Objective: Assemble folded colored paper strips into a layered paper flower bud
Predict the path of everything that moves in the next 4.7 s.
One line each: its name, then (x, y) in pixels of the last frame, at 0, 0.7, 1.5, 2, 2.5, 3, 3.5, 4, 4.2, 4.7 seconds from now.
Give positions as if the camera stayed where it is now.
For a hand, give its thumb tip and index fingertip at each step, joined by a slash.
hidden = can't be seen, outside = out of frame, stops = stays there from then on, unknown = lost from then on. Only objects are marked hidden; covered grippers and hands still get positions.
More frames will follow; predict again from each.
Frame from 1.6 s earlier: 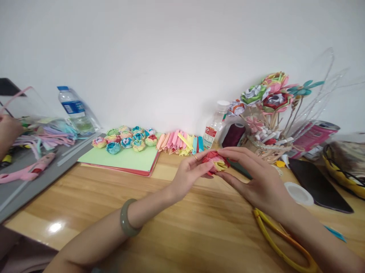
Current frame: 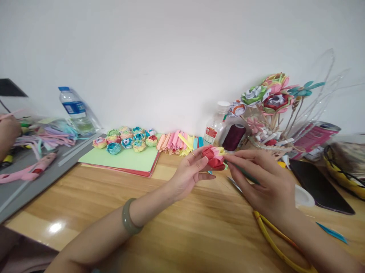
red, pink and yellow paper flower bud: (214, 159) (216, 161) (215, 164) (215, 163) (216, 165) (214, 162) (217, 168) (217, 170) stops
left hand: (209, 158)/(211, 148) (217, 164)/(214, 150) (217, 165)/(213, 153) (215, 161)/(212, 152) (215, 162)/(214, 154) (213, 161)/(211, 154) (219, 166)/(216, 159) (220, 168)/(216, 160) (220, 170)/(215, 161) (220, 172)/(215, 164)
right hand: (232, 166)/(222, 159) (221, 167)/(225, 167) (220, 172)/(221, 178) (227, 169)/(219, 173) (229, 170)/(221, 173) (226, 167)/(218, 166) (222, 174)/(222, 178) (221, 177)/(222, 182) stops

